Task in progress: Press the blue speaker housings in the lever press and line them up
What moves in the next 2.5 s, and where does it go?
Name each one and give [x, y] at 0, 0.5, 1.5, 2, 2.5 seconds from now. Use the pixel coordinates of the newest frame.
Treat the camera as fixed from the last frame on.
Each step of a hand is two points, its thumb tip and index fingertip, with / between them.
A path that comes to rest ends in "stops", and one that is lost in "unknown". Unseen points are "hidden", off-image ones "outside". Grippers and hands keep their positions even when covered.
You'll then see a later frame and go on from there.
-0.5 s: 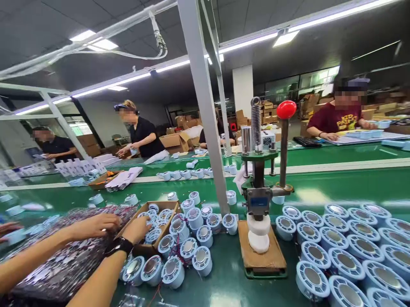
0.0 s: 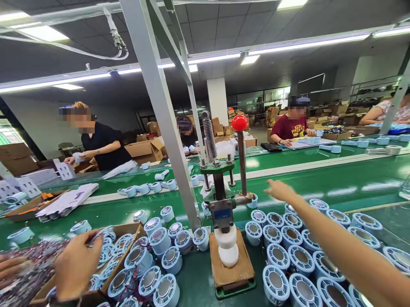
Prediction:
blue speaker housing: [252, 201] [275, 204] outside outside [211, 260]
blue plastic grille ring: [99, 236] [134, 258] outside outside [211, 258]
right hand: [269, 191]/[272, 186] [281, 214]/[268, 202] outside/[239, 294] outside/[240, 288] [254, 217]/[242, 190]

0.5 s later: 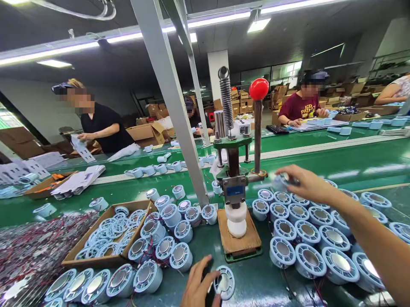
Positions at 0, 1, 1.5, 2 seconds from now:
blue speaker housing: [281, 182] [244, 275] [241, 278] [218, 231]
blue plastic grille ring: [146, 229] [234, 274] [241, 274] [219, 229]
right hand: [287, 190]/[275, 179] [249, 291]/[245, 257] [241, 290]/[245, 253] [270, 190]/[257, 163]

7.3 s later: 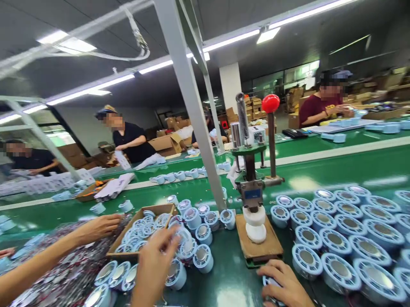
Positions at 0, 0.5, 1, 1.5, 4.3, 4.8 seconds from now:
blue speaker housing: [273, 289] [279, 287] [260, 281] [248, 268] outside hidden
blue plastic grille ring: [179, 237] [242, 282] [260, 278] [247, 264] outside hidden
left hand: [183, 235]/[182, 228] [241, 297]/[239, 263] [259, 295]/[249, 253] [253, 274]/[243, 246] unknown
right hand: [269, 295]/[262, 295] [279, 299]/[270, 270] [262, 295]/[262, 260] [280, 271]/[258, 238] [408, 206]/outside [316, 172]/[320, 168]

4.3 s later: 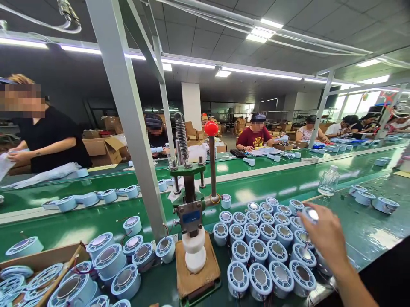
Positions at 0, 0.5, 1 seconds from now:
blue speaker housing: [226, 201] [226, 201] [236, 204]
right hand: [298, 218]/[301, 210] [251, 193]/[253, 190] [237, 210]/[233, 202]

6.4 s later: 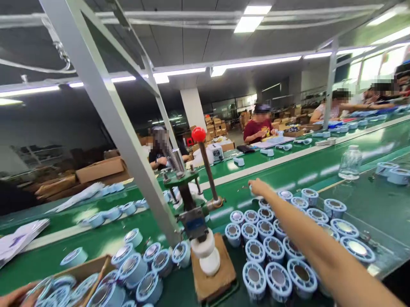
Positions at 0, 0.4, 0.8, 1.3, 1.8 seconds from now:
blue speaker housing: [255, 190] [257, 296] outside outside outside
right hand: [247, 188]/[249, 185] [277, 298]/[255, 298] outside outside outside/[210, 293]

